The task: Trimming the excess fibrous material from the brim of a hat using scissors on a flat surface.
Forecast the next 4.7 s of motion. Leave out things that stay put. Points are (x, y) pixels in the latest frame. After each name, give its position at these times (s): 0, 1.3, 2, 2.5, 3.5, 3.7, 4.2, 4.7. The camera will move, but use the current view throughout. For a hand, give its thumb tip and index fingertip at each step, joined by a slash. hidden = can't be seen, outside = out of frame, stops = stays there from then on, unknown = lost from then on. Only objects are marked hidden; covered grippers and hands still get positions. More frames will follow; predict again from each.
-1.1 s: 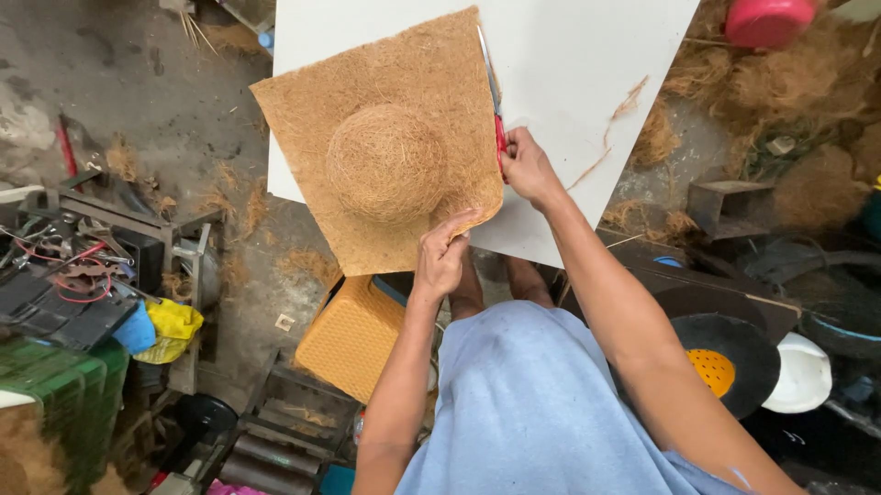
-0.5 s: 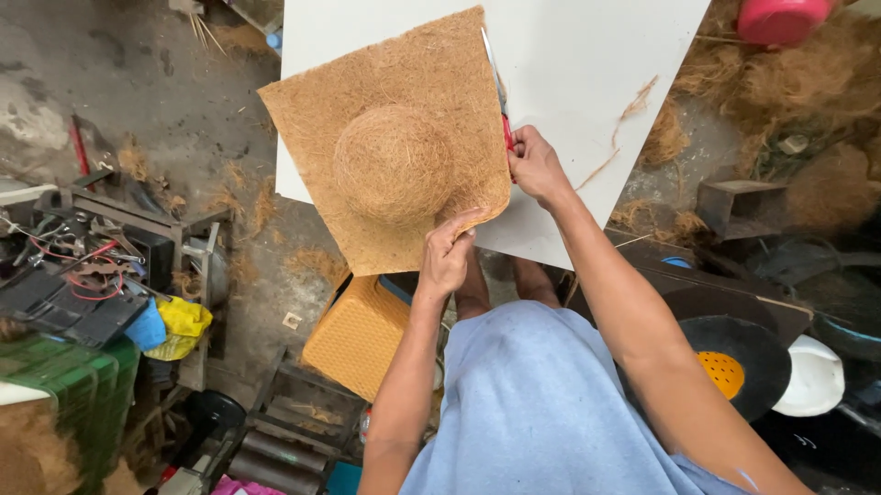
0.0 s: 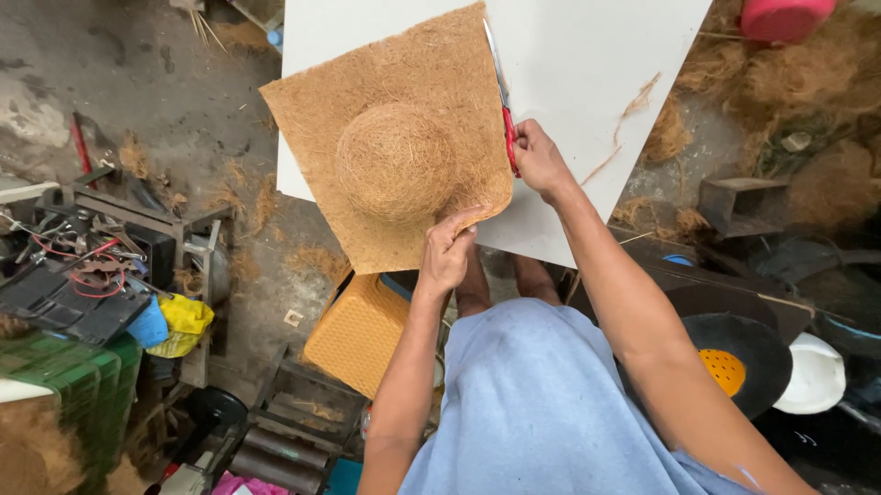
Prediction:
brown fiber hat with square brim: (395, 153) (394, 155) (393, 157) (392, 160) (390, 162) (385, 167) (375, 162) (351, 135)
red-handled scissors: (505, 106) (505, 105) (505, 98) (500, 92) (593, 116) (602, 154) (546, 193) (549, 254)
left hand: (472, 228)/(489, 210) (473, 227)/(488, 211) (470, 226)/(484, 213) (471, 232)/(485, 217) (442, 248)/(417, 232) (427, 214)/(336, 201) (403, 217)/(323, 164) (334, 194)/(334, 113)
right hand: (510, 145)/(508, 142) (510, 145)/(511, 142) (504, 121)/(510, 135) (492, 120)/(504, 128) (589, 140)/(590, 148) (601, 175)/(600, 179) (549, 221)/(574, 211) (552, 270)/(567, 270)

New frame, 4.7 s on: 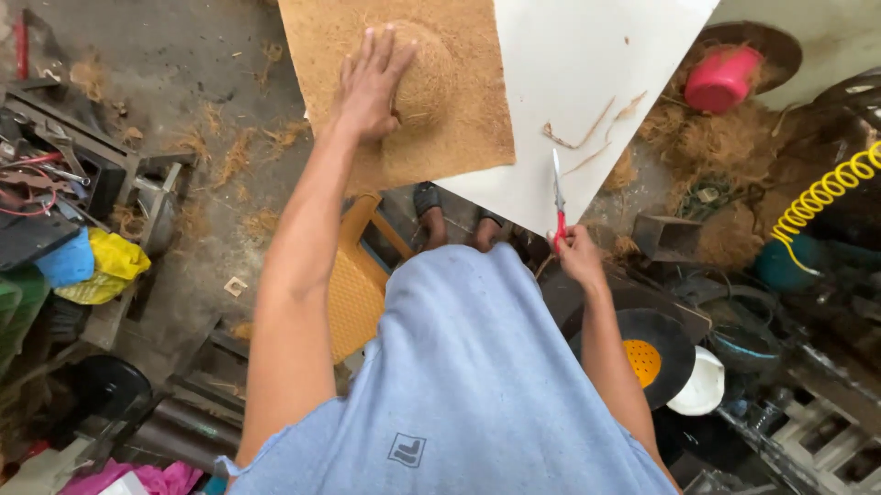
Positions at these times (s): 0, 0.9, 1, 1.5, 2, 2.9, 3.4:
red-handled scissors: (560, 208) (570, 223) (573, 222) (568, 220) (556, 207) (549, 186) (565, 181)
left hand: (386, 118)/(413, 41) (489, 221)/(479, 209) (492, 225)/(481, 213) (445, 226)/(435, 221) (373, 193)/(358, 201) (356, 183)/(329, 183) (444, 114)/(411, 35)
right hand: (550, 232)/(559, 236) (561, 236)/(568, 236) (561, 237)/(568, 238) (559, 237)/(571, 231) (546, 232)/(564, 221) (538, 211)/(560, 201) outside

